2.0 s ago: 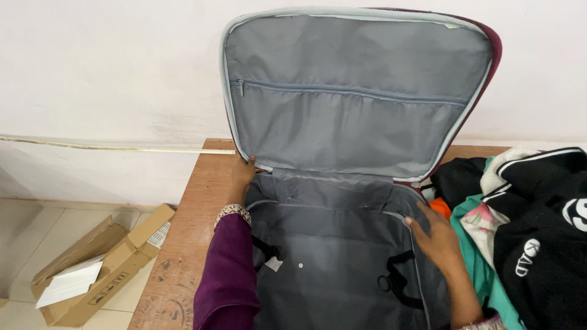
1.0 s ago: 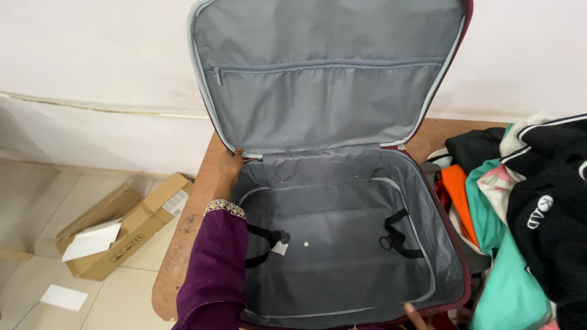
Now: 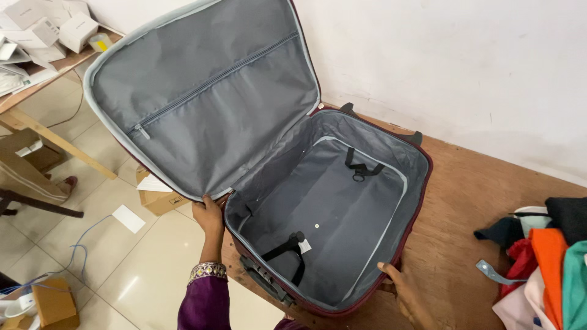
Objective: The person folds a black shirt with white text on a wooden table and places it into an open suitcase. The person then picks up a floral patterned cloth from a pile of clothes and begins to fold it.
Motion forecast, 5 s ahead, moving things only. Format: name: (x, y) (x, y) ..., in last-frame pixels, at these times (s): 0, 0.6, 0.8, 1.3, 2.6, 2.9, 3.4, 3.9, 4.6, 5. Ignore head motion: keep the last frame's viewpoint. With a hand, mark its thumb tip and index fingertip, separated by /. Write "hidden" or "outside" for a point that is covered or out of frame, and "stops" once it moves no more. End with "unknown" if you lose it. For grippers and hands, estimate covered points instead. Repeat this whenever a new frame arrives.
left hand: (206, 194)/(205, 194) (190, 211)/(191, 212) (187, 212)/(192, 211) (184, 206)/(186, 206) (226, 231)/(212, 225) (254, 253)/(219, 246) (294, 276)/(249, 276) (289, 281)/(247, 274) (286, 282)/(246, 279) (287, 277)/(244, 283)
right hand: (379, 263)/(392, 248) (373, 243)/(382, 227) (373, 245)/(385, 228) (368, 244)/(383, 228) (367, 249)/(380, 237) (366, 250)/(377, 239) (365, 250)/(375, 236) (366, 254)/(379, 237) (365, 256)/(377, 241) (364, 255)/(378, 241)

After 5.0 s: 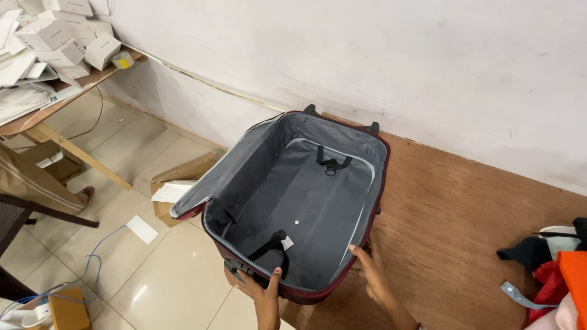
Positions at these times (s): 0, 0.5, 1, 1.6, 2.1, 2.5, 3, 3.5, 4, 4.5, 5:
maroon suitcase with grey lining: (293, 202) (293, 202) (293, 202) (291, 201) (282, 195) stops
black shirt with white text: hidden hidden hidden hidden outside outside outside outside (459, 270) (438, 267) (430, 261)
left hand: (279, 268)/(240, 274) (277, 269)/(237, 273) (278, 272)/(235, 269) (287, 271)/(238, 259) (449, 289)/(451, 265) outside outside (526, 219)/(531, 211) (422, 212)/(416, 192) (426, 292)/(423, 266) (398, 289)/(390, 271)
right hand: (351, 246)/(368, 235) (350, 246)/(369, 235) (349, 246)/(371, 232) (357, 248)/(379, 235) (473, 277)/(488, 259) outside outside outside (501, 256)/(514, 242) (441, 304)/(456, 285) outside/(421, 307)

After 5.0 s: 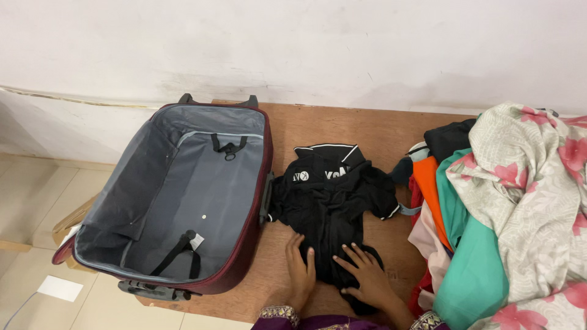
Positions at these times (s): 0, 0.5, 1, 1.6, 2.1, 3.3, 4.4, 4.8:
black shirt with white text: (332, 215) (334, 213) (336, 220) (336, 215) (334, 218) (333, 231) (332, 246) (336, 248)
left hand: (311, 250)/(302, 237) (316, 254)/(316, 242) (316, 234)/(321, 240) (291, 239)/(295, 220) (326, 262)/(329, 255) (338, 284)/(345, 248) (339, 262)/(335, 243) (331, 261)/(335, 247)
right hand: (346, 292)/(334, 258) (364, 246)/(361, 256) (363, 244)/(375, 227) (380, 230)/(373, 229) (334, 274)/(334, 235) (358, 270)/(354, 253) (362, 261)/(361, 245) (372, 256)/(368, 247)

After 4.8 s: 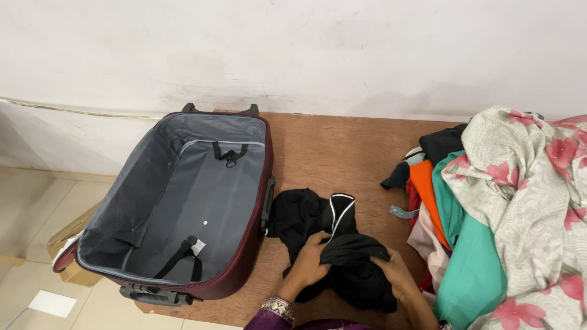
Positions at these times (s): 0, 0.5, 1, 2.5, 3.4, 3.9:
left hand: (330, 262)/(334, 248) (315, 228)/(321, 230) (307, 222)/(305, 218) (311, 220)/(320, 224) (330, 242)/(324, 238) (289, 245)/(298, 230)
right hand: (370, 258)/(366, 249) (368, 225)/(377, 211) (357, 244)/(363, 221) (350, 249)/(353, 237) (333, 289)/(333, 287) (365, 245)/(368, 239)

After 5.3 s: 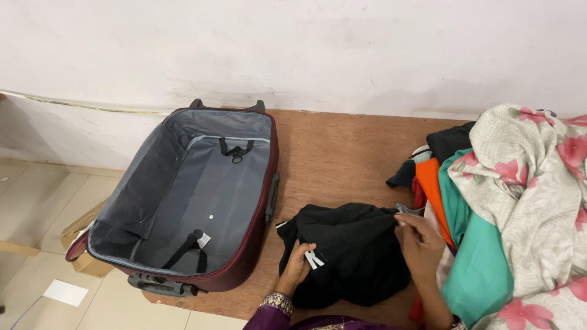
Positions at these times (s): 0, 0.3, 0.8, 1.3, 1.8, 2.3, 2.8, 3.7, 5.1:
black shirt with white text: (347, 252) (349, 249) (340, 253) (340, 254) (339, 256) (345, 252) (340, 253) (341, 255) (323, 256)
left hand: (313, 244)/(315, 231) (314, 240)/(322, 229) (332, 248)/(340, 242) (321, 254)/(316, 236) (312, 227)/(311, 228) (329, 237)/(324, 227) (300, 215)/(295, 202) (344, 233)/(342, 220) (281, 212)/(287, 203)
right hand: (403, 221)/(401, 214) (393, 226)/(396, 204) (367, 245)/(363, 235) (389, 238)/(391, 231) (361, 247)/(357, 235) (372, 222)/(375, 215) (344, 278)/(344, 260) (350, 240)/(350, 225) (347, 240)/(351, 227)

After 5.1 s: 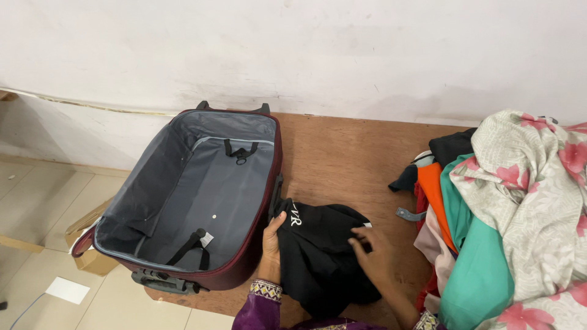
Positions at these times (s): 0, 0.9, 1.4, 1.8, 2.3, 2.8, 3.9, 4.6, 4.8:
black shirt with white text: (326, 257) (327, 257) (338, 258) (340, 257) (342, 248) (341, 258) (373, 260) (377, 262) (384, 253)
left hand: (285, 212)/(291, 203) (295, 226)/(293, 210) (349, 251)/(334, 228) (318, 228)/(321, 218) (297, 219)/(305, 213) (361, 270)/(365, 250) (329, 236)/(331, 220) (330, 239)/(332, 230) (298, 209)/(297, 204)
right hand: (350, 241)/(354, 229) (360, 228)/(357, 222) (370, 210)/(363, 213) (364, 223)/(364, 220) (413, 214)/(411, 215) (373, 241)/(377, 215) (446, 236)/(447, 225) (464, 237)/(466, 235) (488, 242)/(493, 238)

